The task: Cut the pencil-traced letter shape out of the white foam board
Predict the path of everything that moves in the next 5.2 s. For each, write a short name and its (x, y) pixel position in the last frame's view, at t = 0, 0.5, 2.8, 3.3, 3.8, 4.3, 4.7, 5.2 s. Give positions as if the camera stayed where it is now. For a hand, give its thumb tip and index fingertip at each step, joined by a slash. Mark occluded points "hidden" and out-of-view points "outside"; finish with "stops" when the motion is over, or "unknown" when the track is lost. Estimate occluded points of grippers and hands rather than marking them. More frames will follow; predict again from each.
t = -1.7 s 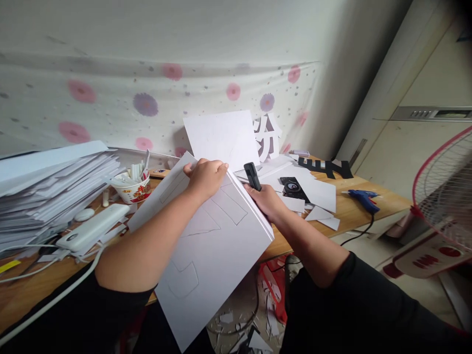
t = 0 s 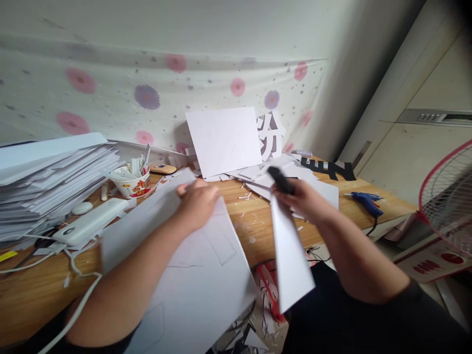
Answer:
white foam board with pencil-traced letter: (181, 265) (178, 258) (189, 243) (203, 224) (201, 226) (196, 219) stops
black utility knife: (281, 182) (295, 173) hidden hidden (293, 225) (273, 214) (272, 218) (270, 220)
long wedge-shaped foam offcut: (290, 258) (322, 195) stops
left hand: (219, 197)/(220, 207) (209, 181)/(209, 192) (167, 286)/(198, 274) (205, 266)/(218, 241) (209, 226)/(214, 218) (223, 253)/(231, 237) (237, 246)/(232, 238) (237, 247)/(238, 233)
right hand: (272, 197)/(272, 199) (278, 171)/(275, 174) unknown

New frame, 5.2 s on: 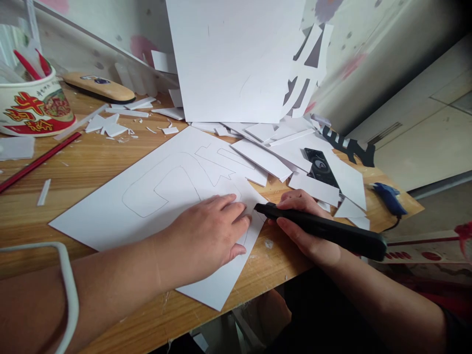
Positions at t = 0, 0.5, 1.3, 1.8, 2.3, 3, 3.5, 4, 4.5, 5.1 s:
white foam board with pencil-traced letter: (170, 205) (170, 205) (170, 205) (170, 205) (170, 205) (178, 210) (173, 207) (169, 223) (163, 244) (163, 244)
black utility knife: (322, 228) (323, 229) (317, 237) (318, 242) (330, 257) (348, 239) (310, 198) (301, 186) (280, 210) (278, 210)
left hand: (242, 249)/(244, 226) (241, 248)/(245, 224) (241, 245)/(247, 218) (241, 244)/(246, 219) (240, 245)/(247, 218) (210, 208)/(212, 188) (138, 175)/(132, 158) unknown
right hand: (279, 218)/(280, 211) (279, 217)/(280, 211) (275, 225)/(271, 214) (280, 230)/(274, 221) (288, 240)/(281, 231) (305, 238)/(298, 225) (283, 201)/(276, 192) (269, 178)/(268, 175) (247, 201)/(248, 190) (246, 200)/(246, 191)

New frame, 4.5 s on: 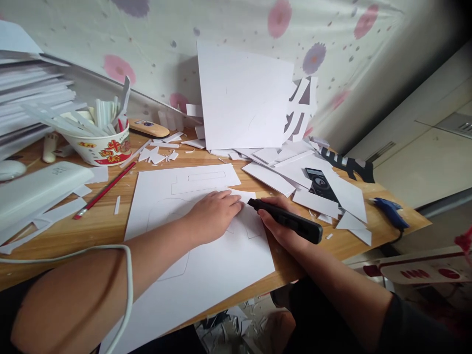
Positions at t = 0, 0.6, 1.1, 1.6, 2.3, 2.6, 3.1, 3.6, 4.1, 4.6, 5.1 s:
black utility knife: (286, 218) (284, 217) (284, 217) (283, 222) (284, 226) (292, 224) (283, 224) (280, 223) (279, 224) (281, 226) (283, 228)
right hand: (260, 211)/(260, 203) (258, 210)/(258, 203) (260, 210)/(258, 204) (259, 215)/(257, 208) (259, 218)/(258, 210) (265, 212)/(265, 204) (258, 214)/(258, 207) (256, 213)/(256, 207) (256, 215)/(255, 210) (257, 217)/(256, 212) (258, 220)/(257, 215)

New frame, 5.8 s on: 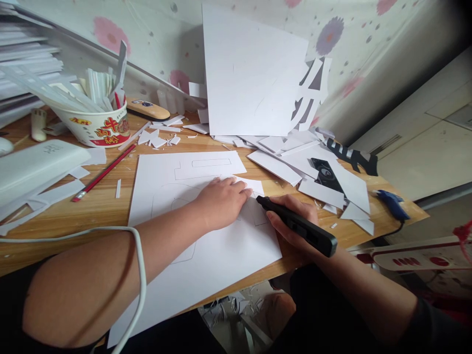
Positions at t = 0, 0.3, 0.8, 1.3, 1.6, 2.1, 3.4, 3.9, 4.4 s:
white foam board with pencil-traced letter: (197, 234) (197, 234) (197, 234) (197, 234) (197, 234) (197, 234) (198, 228) (207, 255) (217, 265)
black utility knife: (297, 224) (301, 229) (307, 239) (312, 249) (319, 258) (331, 279) (289, 197) (321, 215) (341, 216)
left hand: (240, 199)/(249, 194) (239, 199)/(249, 194) (236, 199)/(249, 193) (237, 198)/(249, 193) (235, 198)/(249, 192) (235, 197)/(249, 191) (193, 159)/(182, 154) (184, 140)/(164, 154) (186, 134)/(172, 149)
right hand: (270, 214)/(269, 207) (272, 217)/(271, 210) (278, 224)/(275, 216) (281, 232)/(277, 222) (285, 238)/(281, 228) (292, 253)/(288, 238) (276, 202)/(274, 198) (299, 223)/(287, 218) (310, 228)/(294, 215)

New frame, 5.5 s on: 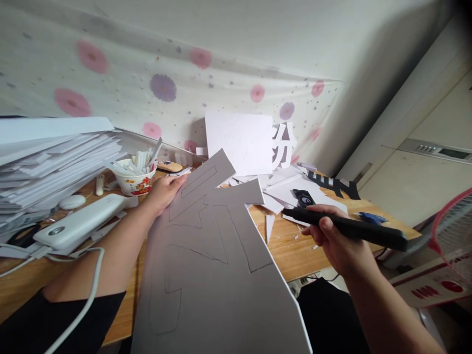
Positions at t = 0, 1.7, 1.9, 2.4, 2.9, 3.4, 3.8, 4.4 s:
white foam board with pencil-traced letter: (210, 265) hidden (202, 262) (203, 271) (203, 283) (215, 295) (216, 296) (215, 288)
black utility knife: (345, 227) (280, 206) (287, 212) (267, 245) (269, 256) (283, 274) (283, 269) (283, 264)
right hand: (319, 217)/(308, 209) (281, 214)/(271, 210) (290, 227)/(276, 221) (263, 253)/(264, 250) (267, 255)/(270, 256) (279, 259)/(274, 258) (284, 258)/(281, 258) (286, 259)/(286, 260)

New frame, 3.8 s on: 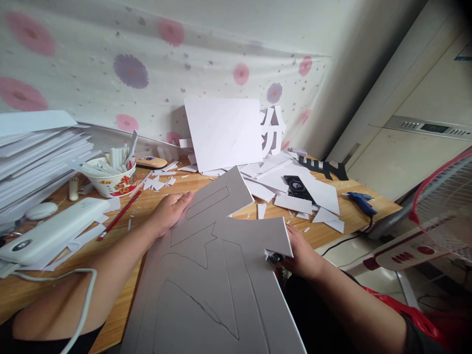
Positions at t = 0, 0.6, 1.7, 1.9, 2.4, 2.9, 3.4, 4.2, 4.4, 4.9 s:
white foam board with pencil-traced letter: (210, 290) (209, 283) (202, 286) (200, 287) (205, 286) (204, 285) (203, 285) (200, 276) (200, 277) (199, 280)
black utility knife: (274, 258) (275, 253) (266, 257) (264, 252) (267, 254) (265, 258) (267, 252) (265, 231) (262, 231) (259, 233)
left hand: (197, 191)/(200, 203) (198, 193)/(191, 207) (202, 198)/(200, 187) (225, 210)/(236, 208) (243, 224)/(251, 216) (238, 220)/(246, 223) (238, 218)/(244, 220) (228, 206)/(235, 208) (229, 207)/(236, 209) (230, 208)/(239, 207)
right hand: (275, 247)/(272, 248) (277, 247)/(277, 249) (272, 252)/(271, 256) (270, 251)/(269, 253) (271, 255)/(269, 256) (272, 252)/(270, 253) (270, 250)/(270, 254) (260, 234)/(261, 231) (257, 233)/(258, 232) (252, 238)/(252, 234)

